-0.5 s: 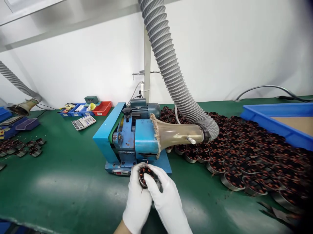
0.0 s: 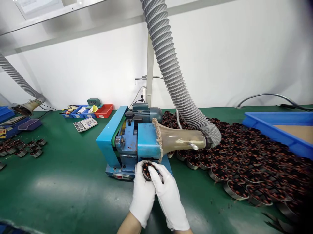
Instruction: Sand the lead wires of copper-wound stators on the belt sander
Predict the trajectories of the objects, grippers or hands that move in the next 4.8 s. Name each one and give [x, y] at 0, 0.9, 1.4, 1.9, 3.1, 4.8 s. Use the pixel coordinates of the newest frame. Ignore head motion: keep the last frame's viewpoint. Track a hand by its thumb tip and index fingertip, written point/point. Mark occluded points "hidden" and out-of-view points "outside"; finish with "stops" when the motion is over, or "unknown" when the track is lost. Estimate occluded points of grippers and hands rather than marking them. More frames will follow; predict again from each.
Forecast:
copper-wound stator: [149, 171] [154, 207] [147, 183] [150, 170] [63, 178] hidden
left hand: [154, 173]/[148, 163] [157, 217]/[153, 187] [154, 187]/[145, 170] [158, 173]/[150, 161] [72, 177]/[59, 175] outside/[157, 211]
right hand: [150, 167]/[147, 165] [151, 187]/[150, 184] [149, 177]/[146, 171] [152, 164]/[149, 163] [188, 180]/[183, 177] [195, 185]/[190, 193]

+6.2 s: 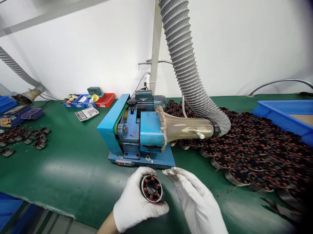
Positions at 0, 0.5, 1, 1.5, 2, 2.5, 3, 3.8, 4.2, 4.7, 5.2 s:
copper-wound stator: [152, 189] [157, 191] [163, 201] [157, 195] [154, 194] [157, 199] [150, 166] [153, 189] [151, 177] [153, 160] [154, 188]
left hand: [163, 206]/[155, 177] [165, 193]/[160, 179] [170, 220]/[164, 180] [160, 204]/[145, 170] [165, 198]/[150, 169] unknown
right hand: [180, 178]/[174, 171] [164, 198]/[162, 198] [166, 186]/[168, 183] [166, 185]/[165, 174] [166, 179]/[167, 190] [178, 176]/[174, 191] [150, 160]/[147, 157] [158, 177]/[157, 174] [156, 169]/[154, 163] [156, 155]/[151, 151] [166, 178]/[160, 169]

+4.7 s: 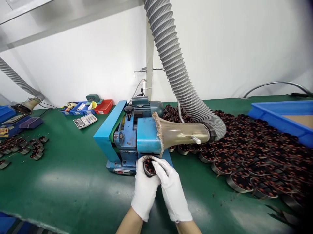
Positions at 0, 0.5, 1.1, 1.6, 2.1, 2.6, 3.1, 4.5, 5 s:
copper-wound stator: [151, 167] [152, 198] [124, 189] hidden hidden hidden hidden hidden hidden
copper-wound stator: hidden hidden hidden hidden hidden hidden hidden [140, 206] [142, 215]
left hand: [159, 170]/[151, 157] [162, 213]/[151, 178] [130, 196]/[125, 178] [53, 171]/[47, 169] [89, 190]/[84, 179] [131, 211]/[128, 194] [131, 213]/[128, 195] [142, 218]/[139, 192] [150, 228]/[148, 198]
right hand: [153, 162]/[148, 158] [163, 187]/[157, 177] [167, 187]/[161, 184] unknown

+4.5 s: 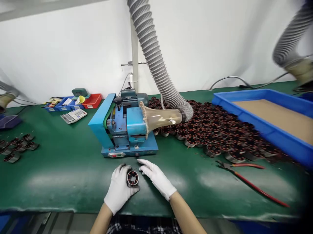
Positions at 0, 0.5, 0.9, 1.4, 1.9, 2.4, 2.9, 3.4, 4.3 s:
copper-wound stator: [133, 178] [134, 179] [142, 173] [139, 150] [141, 144] [141, 169] [139, 174] [140, 173] [139, 146]
left hand: [135, 186]/[131, 169] [140, 184]/[138, 169] [154, 178]/[146, 163] [141, 152]/[136, 145] [142, 145]/[139, 138] [149, 176]/[140, 158] [148, 182]/[138, 162] [145, 177]/[139, 161] [144, 152]/[140, 142]
right hand: [142, 166]/[138, 161] [153, 150]/[151, 159] [145, 158]/[147, 164] [135, 148]/[136, 143] [138, 139]/[138, 138] [152, 155]/[148, 153] [154, 152]/[155, 160] [159, 139]/[156, 137] [141, 143]/[137, 145]

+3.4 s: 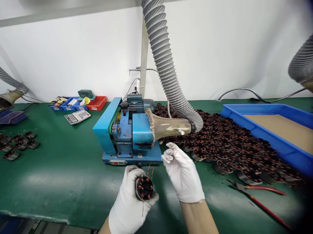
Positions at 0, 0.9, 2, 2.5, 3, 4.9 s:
copper-wound stator: [144, 188] [144, 155] [140, 167] [147, 155] [143, 153] hidden
left hand: [150, 192]/[144, 173] [149, 162]/[144, 150] [148, 172]/[140, 157] [153, 161]/[146, 148] [150, 157]/[143, 146] [122, 189]/[122, 175]
right hand: [168, 152]/[164, 149] [147, 153]/[142, 154] [144, 160]/[140, 157] [148, 150]/[145, 148] [146, 148]/[142, 147] [171, 168]/[169, 167]

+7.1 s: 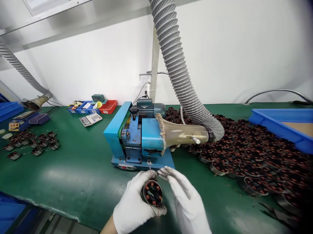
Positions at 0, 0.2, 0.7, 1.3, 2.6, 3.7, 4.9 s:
copper-wound stator: [152, 193] [145, 188] [151, 199] [150, 184] [148, 189] [153, 162] hidden
left hand: [160, 208]/[153, 173] [158, 207]/[148, 167] [157, 211]/[148, 176] [154, 187]/[150, 170] [157, 193]/[149, 174] [159, 164]/[152, 153] unknown
right hand: [167, 178]/[162, 169] [159, 193]/[155, 185] [169, 178]/[164, 174] [153, 179]/[153, 172] [174, 169]/[174, 184] [155, 156]/[152, 154] [162, 184]/[158, 184]

